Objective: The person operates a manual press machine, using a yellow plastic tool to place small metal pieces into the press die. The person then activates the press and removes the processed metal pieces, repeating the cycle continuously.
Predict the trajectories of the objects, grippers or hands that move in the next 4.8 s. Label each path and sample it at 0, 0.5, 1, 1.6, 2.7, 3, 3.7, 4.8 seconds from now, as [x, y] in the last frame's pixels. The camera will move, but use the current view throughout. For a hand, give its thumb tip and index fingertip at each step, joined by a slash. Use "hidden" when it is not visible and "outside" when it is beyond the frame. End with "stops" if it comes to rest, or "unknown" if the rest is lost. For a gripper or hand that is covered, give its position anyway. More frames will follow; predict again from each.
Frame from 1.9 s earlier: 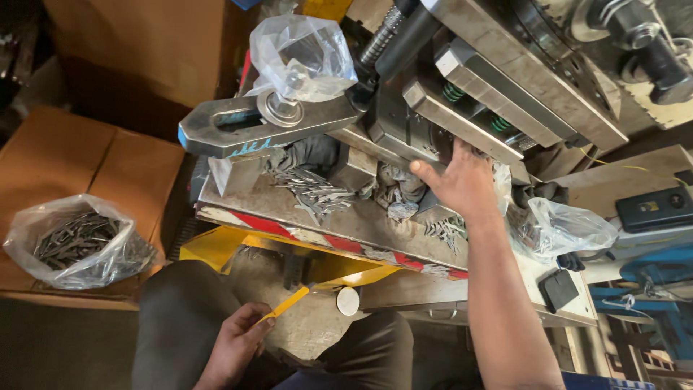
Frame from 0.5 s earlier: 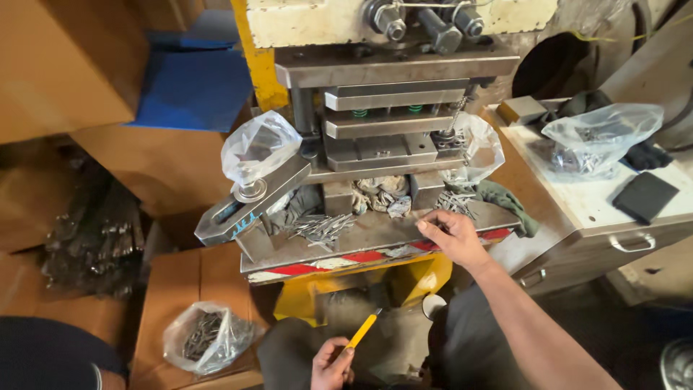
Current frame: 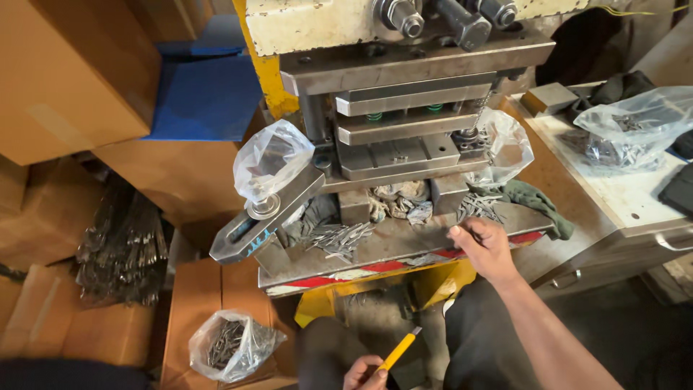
yellow utility knife: [397, 352] [377, 360] [363, 354] [407, 150] [383, 351] [387, 356] [394, 356] [408, 155]
left hand: [387, 368]/[382, 356] [371, 362]/[371, 352] [357, 351]/[360, 345] [398, 157]/[395, 155] [372, 356]/[372, 351] [376, 353]/[374, 345] [396, 352]/[389, 336] [401, 160]/[396, 159]
right hand: [453, 230]/[456, 239] [466, 216]/[457, 227] [459, 225]/[462, 237] [456, 230]/[466, 239] [448, 199]/[451, 151] [447, 176]/[451, 139] [479, 163]/[476, 155] [498, 210]/[496, 208]

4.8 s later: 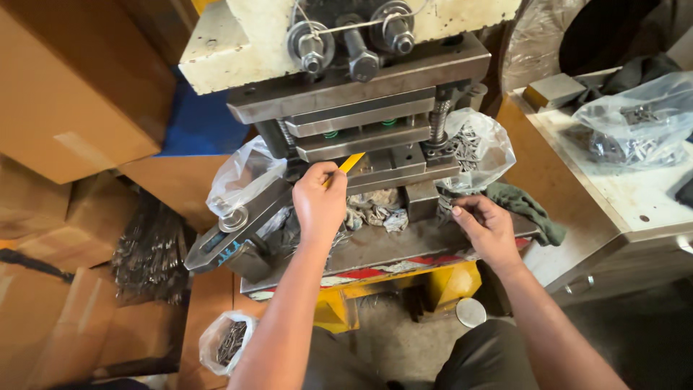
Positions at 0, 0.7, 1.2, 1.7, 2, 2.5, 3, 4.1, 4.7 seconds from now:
yellow utility knife: [348, 166] [358, 164] [369, 298] [334, 353] [335, 350] [336, 352] [333, 349] [325, 349] [325, 349]
thin metal strip: hidden hidden hidden hidden hidden hidden hidden [427, 143] [413, 153]
left hand: [340, 171]/[338, 171] [354, 169]/[352, 165] [345, 319]/[347, 318] [325, 357]/[321, 353] [325, 359]/[322, 354] [325, 365]/[323, 363] [321, 365]/[320, 361] [324, 339]/[319, 334] [317, 335]/[312, 335]
right hand: [456, 213]/[456, 210] [453, 212]/[454, 209] [441, 214]/[445, 202] [372, 190]/[379, 145] [382, 178]/[378, 163] [383, 184]/[381, 158] [388, 175]/[387, 157] [422, 141]/[428, 136] [408, 162]/[412, 157]

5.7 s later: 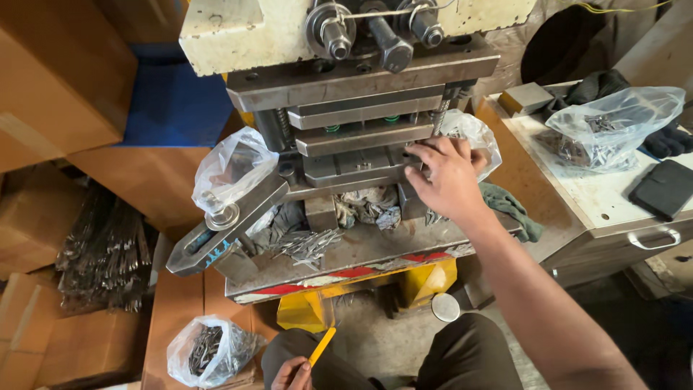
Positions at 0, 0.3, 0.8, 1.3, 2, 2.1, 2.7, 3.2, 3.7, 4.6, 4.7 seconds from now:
yellow utility knife: [321, 347] [320, 356] [318, 361] [320, 357] [318, 352] [319, 335] [471, 205] [459, 210] [456, 211] [456, 217] [460, 212]
crumpled beige and grey rag: [367, 209] [367, 209] [353, 214] [353, 210] [364, 205] [364, 205] [358, 190] [349, 186] [349, 178] [349, 164] [347, 165]
left hand: [311, 357]/[308, 353] [306, 377]/[307, 372] [305, 381]/[307, 376] [307, 376]/[309, 371] [305, 374]/[305, 364] [311, 366]/[309, 353] [359, 191]/[369, 183] [356, 177]/[370, 160] [349, 181]/[362, 166] [360, 175]/[365, 165] [364, 179]/[364, 159]
right hand: [409, 173]/[408, 151] [416, 185]/[417, 170] [344, 243]/[364, 201] [343, 248]/[351, 211] [347, 264]/[353, 227] [370, 275]/[375, 241] [465, 198]/[446, 201] [452, 208]/[437, 209] [449, 207]/[435, 210] [445, 218]/[433, 213] [450, 216]/[434, 209]

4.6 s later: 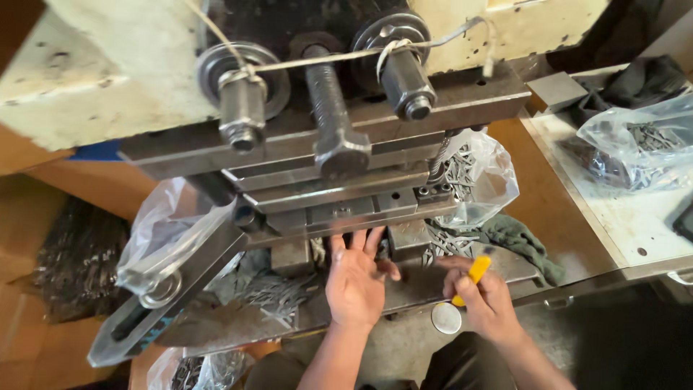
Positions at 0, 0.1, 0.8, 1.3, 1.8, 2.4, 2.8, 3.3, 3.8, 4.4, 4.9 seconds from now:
yellow utility knife: [473, 276] [479, 276] [469, 327] [460, 281] [461, 268] [483, 257] [498, 258] [525, 256] [388, 374] outside outside
crumpled beige and grey rag: [319, 251] [318, 250] [334, 249] [345, 249] hidden hidden hidden hidden [360, 250] stops
left hand: [340, 249]/[347, 226] [346, 252]/[347, 214] [346, 259]/[356, 220] [423, 265]/[388, 219] [406, 264]/[401, 228] [382, 273]/[374, 254] [385, 275]/[376, 259] [386, 276]/[378, 265] [408, 385]/[410, 348] outside outside/[314, 383]
right hand: [459, 280]/[443, 265] [466, 286]/[445, 264] [474, 328]/[454, 308] [464, 292]/[453, 284] [466, 283]/[456, 273] [483, 272]/[470, 269] [501, 259]/[479, 261] [539, 253]/[505, 257] outside/[402, 376] [481, 237]/[480, 229] [501, 234]/[502, 224]

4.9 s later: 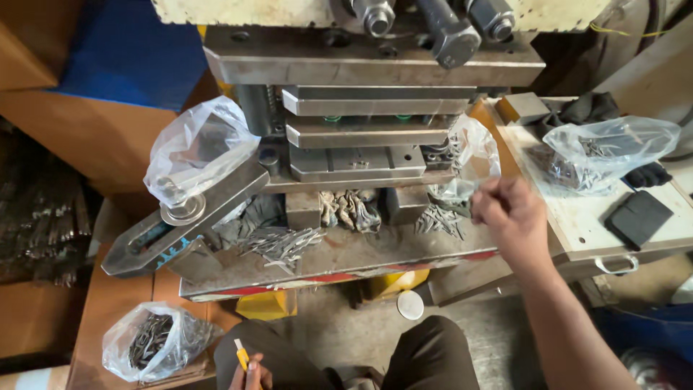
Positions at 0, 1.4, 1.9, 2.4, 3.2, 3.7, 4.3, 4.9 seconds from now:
yellow utility knife: [243, 358] [245, 376] [244, 372] [243, 371] [314, 252] [352, 207] [348, 213] [344, 211]
left hand: [251, 355]/[261, 350] [253, 376]/[261, 368] [255, 378]/[262, 370] [254, 378]/[261, 370] [337, 261]/[338, 247] [358, 190]/[355, 190] [347, 195]/[357, 183] [341, 194]/[349, 181]
right hand: [475, 197]/[477, 189] [400, 157]/[403, 151] [395, 158]/[395, 152] [401, 155]/[404, 152] [411, 156]/[414, 149] [411, 158]/[414, 150] [412, 162]/[418, 157] [411, 159]/[417, 148]

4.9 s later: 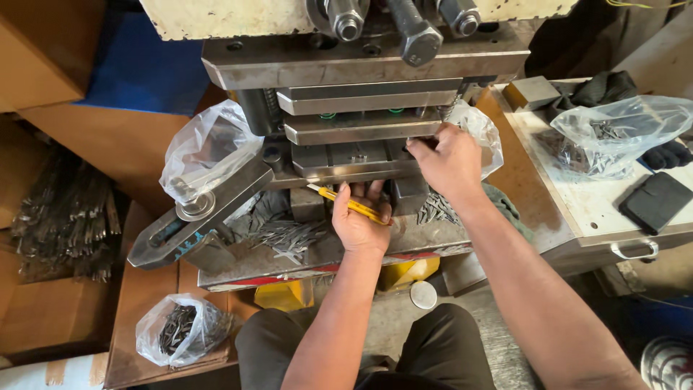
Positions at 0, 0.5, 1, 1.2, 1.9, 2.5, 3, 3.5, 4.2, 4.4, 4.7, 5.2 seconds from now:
yellow utility knife: [349, 203] [351, 200] [351, 204] [349, 203] [342, 210] [346, 212] [388, 235] [388, 248] hidden hidden hidden [42, 283]
left hand: [344, 186]/[352, 172] [352, 183]/[352, 181] [350, 183]/[356, 180] [351, 183]/[356, 179] [347, 192]/[348, 187] [358, 205]/[378, 205] [404, 233]/[400, 227] [408, 248]/[400, 240] [249, 375]/[247, 371] outside outside [76, 275]/[92, 267]
right hand: [412, 145]/[418, 133] [402, 146]/[410, 138] [400, 150]/[406, 140] [401, 151]/[406, 144] [404, 147]/[405, 138] [481, 179]/[485, 182] [478, 210]/[482, 207] [457, 243]/[463, 245] [453, 240]/[462, 241] [453, 233]/[462, 240] [447, 235]/[454, 241] [383, 322]/[380, 318]

